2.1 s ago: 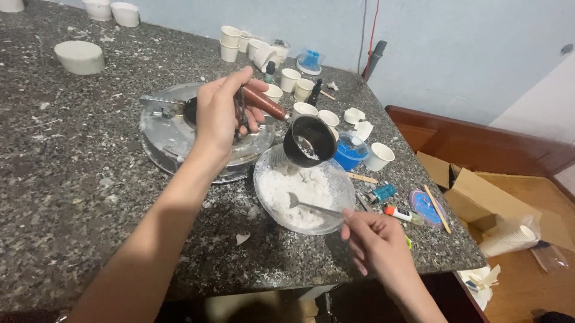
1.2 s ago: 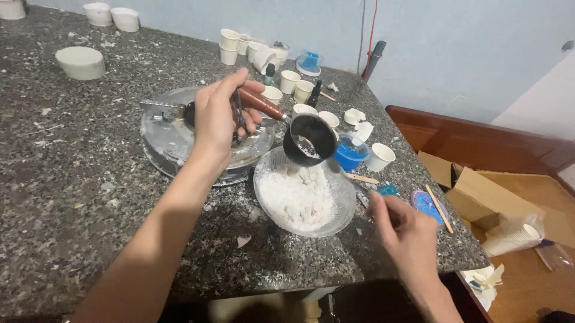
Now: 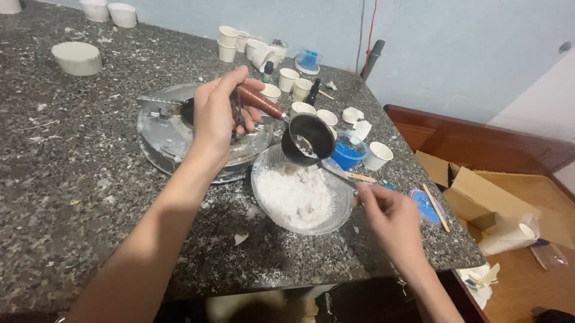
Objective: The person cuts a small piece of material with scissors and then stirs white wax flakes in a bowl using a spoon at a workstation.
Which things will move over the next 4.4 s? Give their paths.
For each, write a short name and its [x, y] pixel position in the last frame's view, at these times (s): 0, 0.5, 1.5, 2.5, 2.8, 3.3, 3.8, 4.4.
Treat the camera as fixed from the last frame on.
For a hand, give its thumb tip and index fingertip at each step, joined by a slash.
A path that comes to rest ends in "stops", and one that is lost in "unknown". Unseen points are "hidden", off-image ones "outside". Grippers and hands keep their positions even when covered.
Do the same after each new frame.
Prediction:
long metal spoon: [338, 175] [347, 205] [325, 219] [317, 223] [316, 216] [313, 214] [343, 187] [339, 195]
right hand: [359, 188]/[355, 210] [375, 211]/[378, 241] [359, 221]/[371, 247] [353, 230]/[361, 262] [348, 221]/[355, 252] [345, 219]/[356, 247] [375, 201]/[375, 226] [372, 208]/[365, 238]

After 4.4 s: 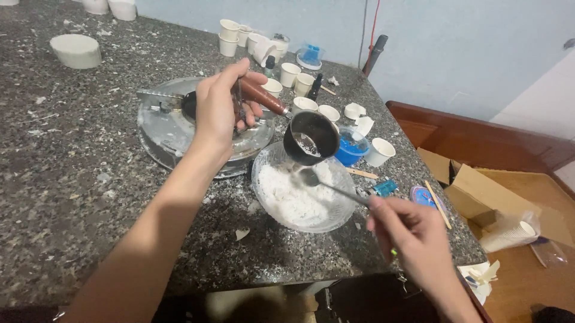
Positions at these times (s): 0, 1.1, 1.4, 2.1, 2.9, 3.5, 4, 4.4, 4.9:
black ladle with wooden handle: [307, 134] [307, 135] [308, 135] [308, 137] [307, 136] [306, 138] [306, 137] [301, 129] [293, 136]
long metal spoon: [341, 191] [326, 206] [340, 197] [325, 210] [324, 207] [332, 216] [315, 205] [340, 183] [359, 161]
right hand: [374, 205]/[367, 234] [354, 218]/[354, 238] [363, 213]/[360, 235] [358, 222]/[357, 251] [351, 214]/[353, 241] [361, 217]/[363, 245] [342, 210]/[341, 232] [375, 201]/[371, 220] [398, 182]/[390, 206]

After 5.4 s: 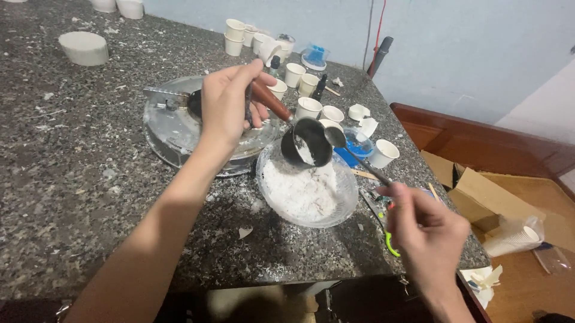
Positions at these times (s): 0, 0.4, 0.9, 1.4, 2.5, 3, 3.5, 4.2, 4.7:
black ladle with wooden handle: [303, 139] [296, 121] [297, 121] [298, 123] [298, 131] [302, 122] stops
long metal spoon: [361, 161] [334, 193] [321, 197] [313, 204] [370, 161] [389, 173] [291, 189] [309, 214] [350, 209]
left hand: [257, 63]/[274, 83] [236, 54]/[256, 72] [236, 54]/[256, 74] [237, 54]/[257, 74] [250, 59]/[266, 77] [240, 56]/[261, 74] stops
right hand: [393, 189]/[378, 193] [367, 208]/[353, 212] [337, 214]/[335, 212] [339, 210]/[341, 240] [405, 181]/[401, 207] [421, 199]/[407, 208] [311, 211]/[304, 200] [337, 243]/[329, 220] [384, 228]/[384, 216]

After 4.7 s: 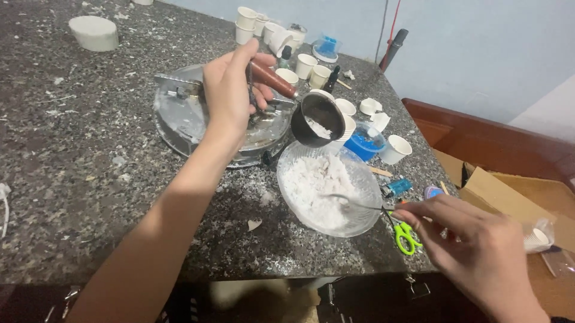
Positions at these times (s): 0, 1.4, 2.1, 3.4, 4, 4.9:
black ladle with wooden handle: [313, 116] [314, 118] [324, 148] [321, 133] [319, 130] [330, 143]
long metal spoon: [363, 205] [366, 204] [367, 171] [347, 213] [381, 192] [366, 182]
left hand: [254, 44]/[275, 64] [257, 45]/[276, 64] [293, 65]/[305, 89] [264, 47]/[286, 70] [262, 47]/[283, 68] [279, 53]/[299, 77]
right hand: [398, 225]/[398, 214] [398, 210]/[395, 226] [390, 191]/[391, 194] [376, 212]/[376, 229] [416, 197]/[429, 219] [404, 194]/[409, 197]

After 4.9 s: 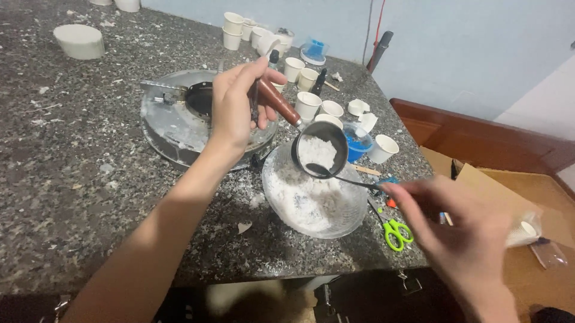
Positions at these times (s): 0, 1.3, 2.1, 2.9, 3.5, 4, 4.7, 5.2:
black ladle with wooden handle: [316, 145] [308, 139] [308, 143] [307, 141] [310, 150] [315, 149] [325, 209] [283, 190]
long metal spoon: [352, 182] [343, 199] [337, 198] [338, 212] [365, 164] [420, 173] [398, 207] [364, 205]
left hand: [262, 60]/[284, 82] [246, 55]/[271, 76] [251, 58]/[275, 81] [251, 58]/[274, 79] [262, 63]/[283, 86] [254, 63]/[277, 83] [188, 221]/[228, 201] [193, 274]/[218, 223]
right hand: [388, 193]/[393, 196] [373, 194]/[378, 213] [369, 196]/[383, 223] [368, 207]/[371, 225] [401, 171]/[401, 192] [468, 179]/[460, 204] [422, 209]/[417, 217] [395, 203]/[400, 207]

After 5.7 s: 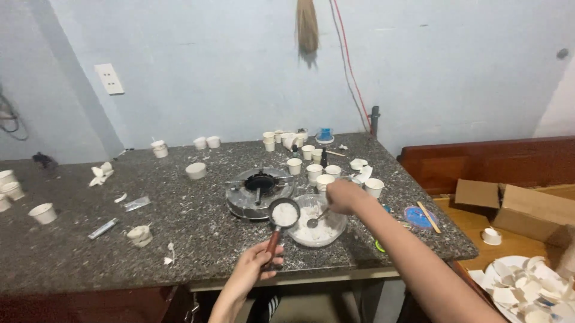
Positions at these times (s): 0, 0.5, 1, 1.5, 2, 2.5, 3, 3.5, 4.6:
black ladle with wooden handle: [283, 216] [257, 213] [259, 225] [254, 222] [264, 198] [283, 196] [279, 191] [275, 207] [272, 197]
long metal spoon: [321, 217] [311, 205] [304, 221] [314, 213] [317, 213] [318, 212] [322, 218] [320, 225] [308, 219]
left hand: [271, 250]/[277, 241] [249, 237]/[248, 236] [250, 248]/[253, 248] [245, 243]/[245, 240] [243, 206]/[242, 213] [261, 200]/[260, 206] [259, 196]/[258, 204] [257, 206]/[258, 211] [255, 203]/[257, 211]
right hand: [334, 204]/[337, 209] [327, 201]/[327, 207] [318, 216]/[315, 221] [325, 207]/[323, 205] [330, 210]/[329, 213] [334, 207]/[331, 211] [336, 211]/[333, 210] [332, 218]/[334, 217] [318, 218]/[323, 214]

